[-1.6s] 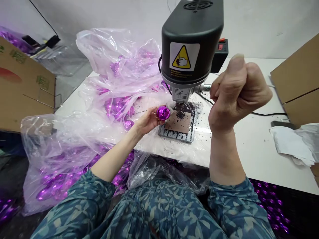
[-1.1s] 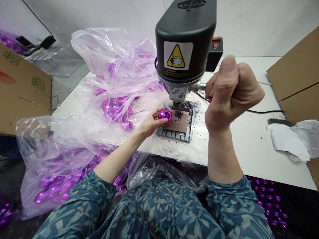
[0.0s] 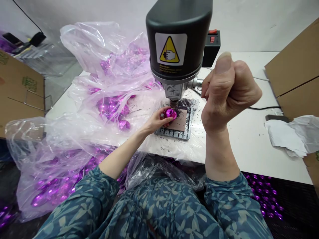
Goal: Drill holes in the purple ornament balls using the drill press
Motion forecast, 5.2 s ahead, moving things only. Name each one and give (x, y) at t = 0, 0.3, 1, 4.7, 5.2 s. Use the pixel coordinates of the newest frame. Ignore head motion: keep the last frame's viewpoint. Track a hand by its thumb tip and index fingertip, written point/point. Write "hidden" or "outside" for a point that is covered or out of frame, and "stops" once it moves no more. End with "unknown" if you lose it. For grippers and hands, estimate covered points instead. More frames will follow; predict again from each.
right hand: (222, 57)/(216, 96) (222, 59)/(206, 91) (214, 78)/(209, 108) unknown

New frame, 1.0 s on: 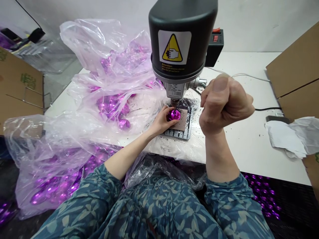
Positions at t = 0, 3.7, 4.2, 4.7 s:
drill press feed lever: (202, 87) hidden hidden (196, 79)

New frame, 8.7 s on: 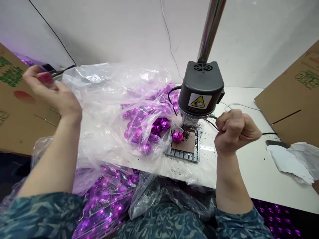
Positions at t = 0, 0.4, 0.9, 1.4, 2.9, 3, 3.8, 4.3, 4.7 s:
purple ornament ball: (177, 137) (178, 136) (163, 137) (171, 138) (176, 135) (177, 136) (179, 135) (182, 137) (183, 137)
left hand: (67, 88)/(49, 74) (179, 143)/(180, 133) (165, 135)/(162, 133) (166, 132)/(169, 133) (174, 134)/(171, 131) (175, 135)/(171, 131) (181, 139)/(176, 130) (184, 142)/(180, 133) (184, 142)/(181, 133)
right hand: (232, 111)/(225, 131) (232, 113)/(225, 133) (232, 115)/(227, 134) (231, 117)/(224, 134) (229, 122)/(224, 139) (229, 122)/(224, 139) (228, 122)/(225, 141) (229, 122)/(226, 141) (234, 113)/(224, 132)

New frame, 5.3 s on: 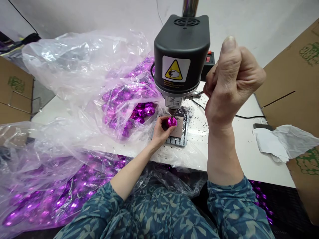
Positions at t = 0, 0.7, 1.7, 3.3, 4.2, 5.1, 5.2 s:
purple ornament ball: (172, 122) (172, 123) (173, 163) hidden hidden hidden hidden
purple ornament ball: hidden hidden hidden hidden (151, 105) (166, 119) (167, 119)
drill press feed lever: (201, 93) (197, 99) stops
left hand: (175, 126)/(169, 119) (175, 126)/(169, 119) (176, 168)/(175, 159) (162, 106)/(167, 104) (152, 103)/(154, 99) (168, 121)/(161, 117) (170, 122)/(163, 117)
right hand: (228, 43)/(218, 85) (207, 107)/(205, 128) (220, 65)/(210, 103) (220, 73)/(213, 110) (219, 78)/(212, 112) (218, 82)/(214, 113) (218, 82)/(213, 114)

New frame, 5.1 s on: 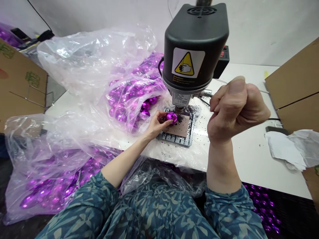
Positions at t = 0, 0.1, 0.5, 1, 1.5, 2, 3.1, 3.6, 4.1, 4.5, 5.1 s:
purple ornament ball: (171, 118) (173, 118) (176, 119) (177, 121) (178, 122) (178, 122) (174, 130) hidden hidden hidden hidden
left hand: (174, 120)/(167, 115) (176, 121)/(169, 115) (178, 125)/(173, 115) (180, 126)/(175, 116) (181, 127)/(175, 117) (181, 127)/(175, 117) (180, 139)/(174, 129) unknown
right hand: (238, 77)/(227, 113) (238, 77)/(226, 114) (235, 81)/(225, 116) (235, 79)/(222, 116) (246, 49)/(222, 100) (221, 103)/(213, 126) (249, 57)/(222, 106) (243, 65)/(225, 107) (244, 67)/(228, 108) (245, 69)/(229, 111) (239, 81)/(224, 113)

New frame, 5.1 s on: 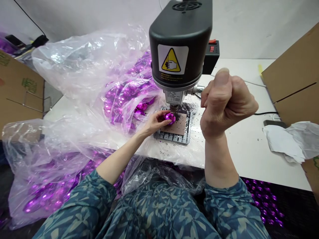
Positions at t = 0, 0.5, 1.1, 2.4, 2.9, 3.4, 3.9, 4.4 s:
purple ornament ball: (169, 118) (176, 121) (174, 120) (173, 121) hidden hidden hidden hidden
purple ornament ball: hidden hidden hidden hidden hidden hidden (163, 117) (171, 119)
left hand: (172, 120)/(171, 112) (178, 126)/(174, 116) (177, 123)/(173, 115) (177, 126)/(170, 118) (172, 179)/(177, 174) unknown
right hand: (221, 73)/(214, 108) (221, 72)/(210, 107) (216, 81)/(211, 114) (225, 55)/(212, 98) (224, 46)/(218, 92) (224, 53)/(216, 95) (224, 60)/(218, 99) (225, 63)/(208, 98)

